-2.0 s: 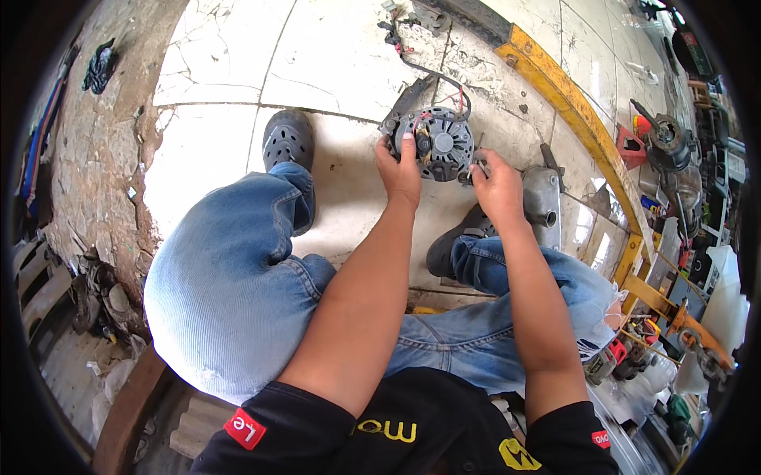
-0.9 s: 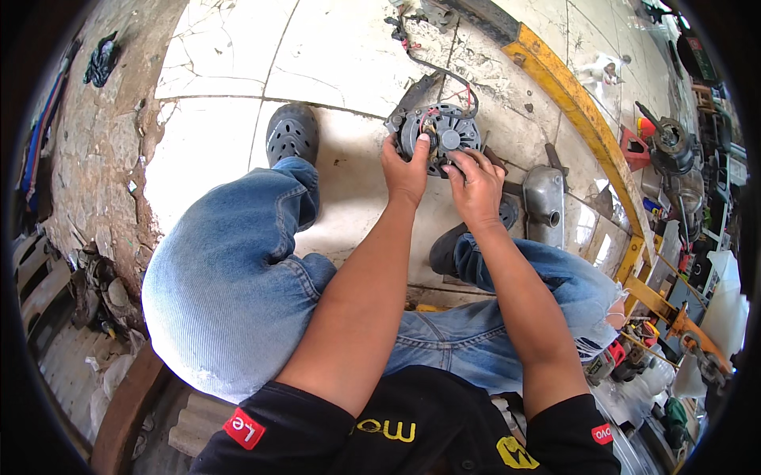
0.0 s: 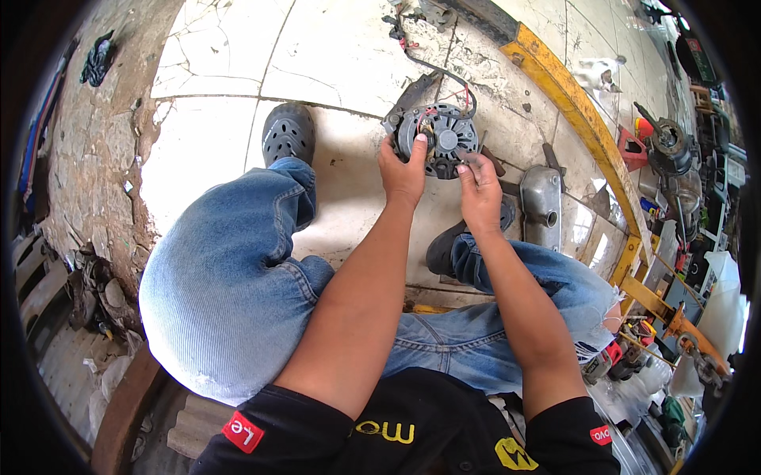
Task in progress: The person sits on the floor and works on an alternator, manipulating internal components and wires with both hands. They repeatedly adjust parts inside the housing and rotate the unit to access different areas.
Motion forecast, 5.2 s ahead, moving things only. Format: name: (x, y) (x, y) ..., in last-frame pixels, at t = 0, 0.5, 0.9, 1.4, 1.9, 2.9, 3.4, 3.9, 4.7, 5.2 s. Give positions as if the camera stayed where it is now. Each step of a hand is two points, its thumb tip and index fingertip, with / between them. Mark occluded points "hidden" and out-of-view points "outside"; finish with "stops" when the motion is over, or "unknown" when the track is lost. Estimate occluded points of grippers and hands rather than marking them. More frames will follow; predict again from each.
left hand: (421, 137)/(394, 136) (420, 136)/(392, 135) (394, 138)/(383, 138) (396, 140)/(388, 138) (397, 107)/(378, 108) (438, 111)/(416, 107) (425, 119)/(406, 112) (440, 130)/(418, 117) (433, 113)/(410, 100) (442, 132)/(420, 115)
right hand: (461, 166)/(464, 154) (468, 187)/(463, 186) (443, 180)/(447, 178) (441, 199)/(447, 192) (554, 203)/(562, 196) (599, 299)/(602, 294) (562, 319)/(569, 310) (553, 313)/(561, 303) (559, 305)/(569, 293) (593, 299)/(598, 292)

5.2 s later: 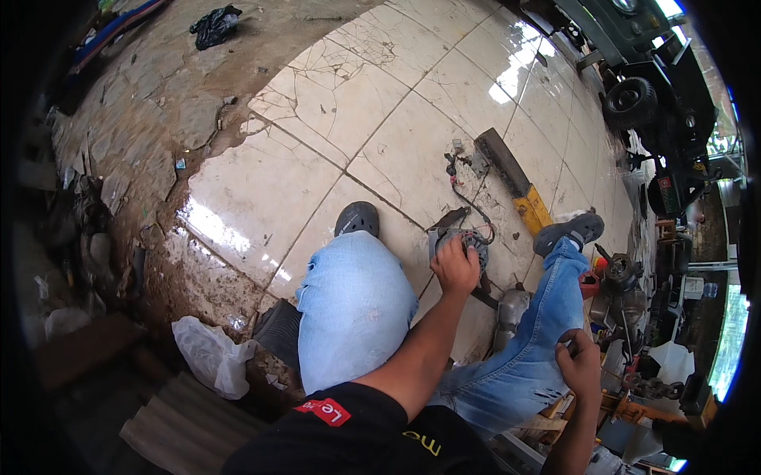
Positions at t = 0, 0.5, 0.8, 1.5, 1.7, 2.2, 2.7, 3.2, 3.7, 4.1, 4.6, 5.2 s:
left hand: (471, 249)/(458, 234) (472, 254)/(460, 239) (475, 251)/(463, 235) (473, 245)/(458, 232) (471, 244)/(456, 230) (458, 251)/(444, 235) (452, 257)/(440, 241) (424, 250)/(412, 240) (424, 254)/(411, 247) (435, 253)/(425, 247) stops
right hand: (560, 348)/(563, 345) (553, 345)/(557, 342) (561, 358)/(563, 356) (569, 351)/(573, 347) (564, 354)/(566, 353) (558, 359)/(560, 357) (555, 377)/(558, 373) (540, 305)/(543, 298) (461, 276)/(464, 272) (467, 275)/(470, 270) (460, 275)/(462, 268) (461, 277)/(465, 271)

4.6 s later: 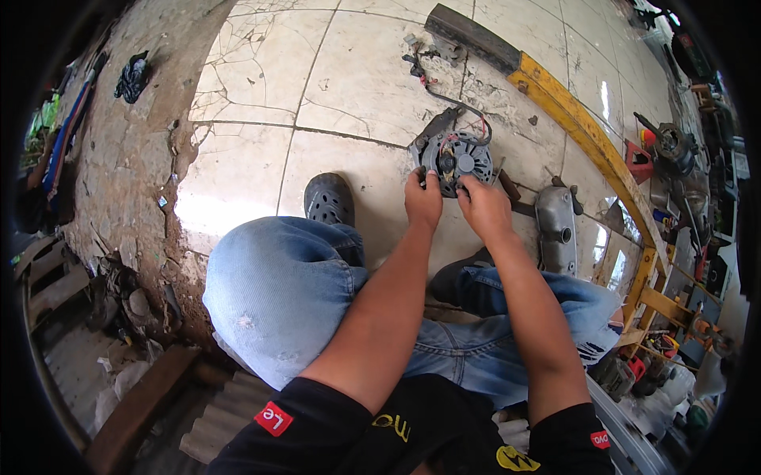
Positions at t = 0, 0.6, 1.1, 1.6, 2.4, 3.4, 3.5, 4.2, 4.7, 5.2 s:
right hand: (461, 192)/(463, 183) (466, 194)/(470, 184) (461, 192)/(466, 182) (458, 194)/(467, 184) (462, 196)/(464, 181) (461, 195)/(466, 183) (462, 195)/(466, 184) (462, 189)/(467, 181) (469, 168)/(475, 155) (487, 179)/(481, 171)

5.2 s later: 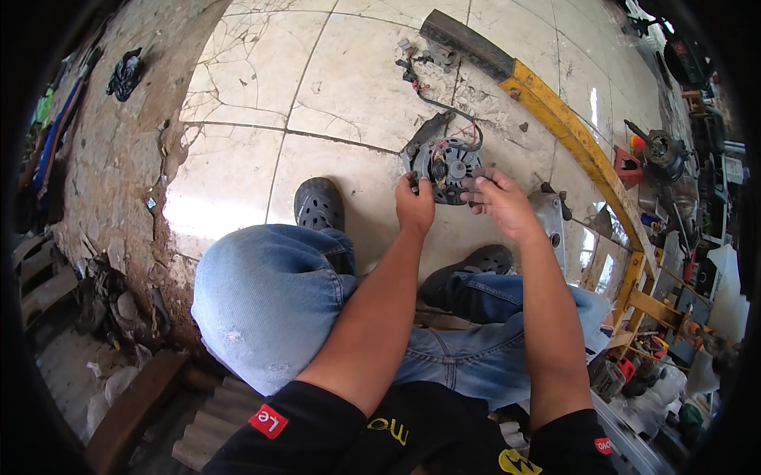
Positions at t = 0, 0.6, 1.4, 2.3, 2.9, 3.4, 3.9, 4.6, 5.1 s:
left hand: (425, 178)/(414, 175) (424, 178)/(414, 176) (423, 178)/(413, 175) (417, 181)/(408, 178) (420, 184)/(403, 179) (424, 163)/(403, 149) (424, 160)/(403, 162) (422, 151)/(408, 158) (421, 158)/(411, 166)
right hand: (477, 185)/(470, 176) (455, 199)/(458, 191) (453, 200)/(461, 193) (462, 210)/(461, 190) (453, 200)/(457, 191) (453, 197)/(458, 191) (463, 202)/(464, 193) (461, 196)/(466, 189) (468, 198)/(475, 189)

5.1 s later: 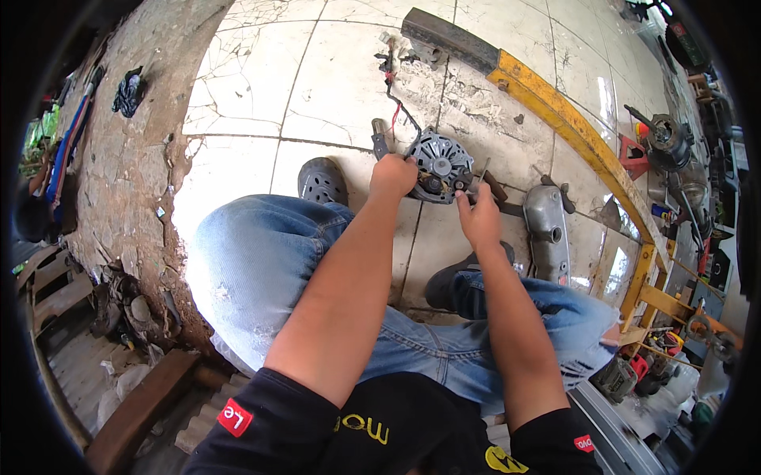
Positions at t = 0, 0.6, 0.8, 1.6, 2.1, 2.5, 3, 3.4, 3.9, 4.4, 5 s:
right hand: (462, 196)/(469, 187) (449, 198)/(454, 196) (447, 198)/(455, 194) (448, 194)/(456, 193) (449, 206)/(455, 199) (449, 207)/(451, 195) (447, 195)/(454, 194) (448, 198)/(457, 194) (448, 190)/(456, 192) (450, 190)/(456, 185) (464, 172)/(464, 162)

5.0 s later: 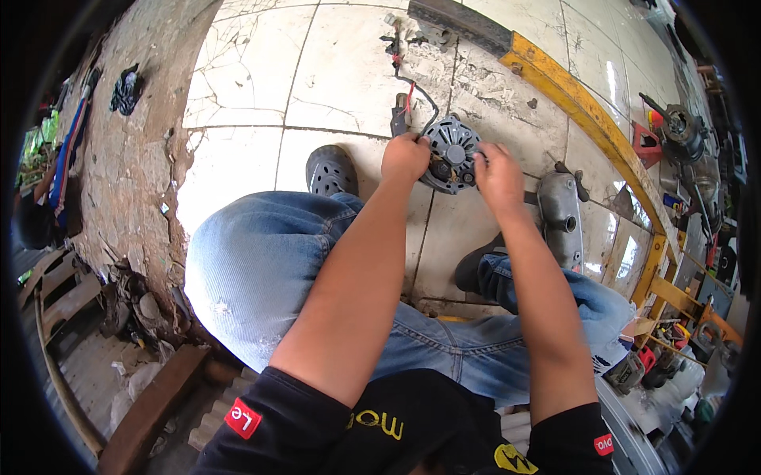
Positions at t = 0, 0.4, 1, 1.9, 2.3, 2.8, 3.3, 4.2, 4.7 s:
right hand: (475, 158)/(475, 148) (473, 183)/(473, 171) (469, 182)/(470, 176) (469, 184)/(469, 173) (467, 182)/(471, 174) stops

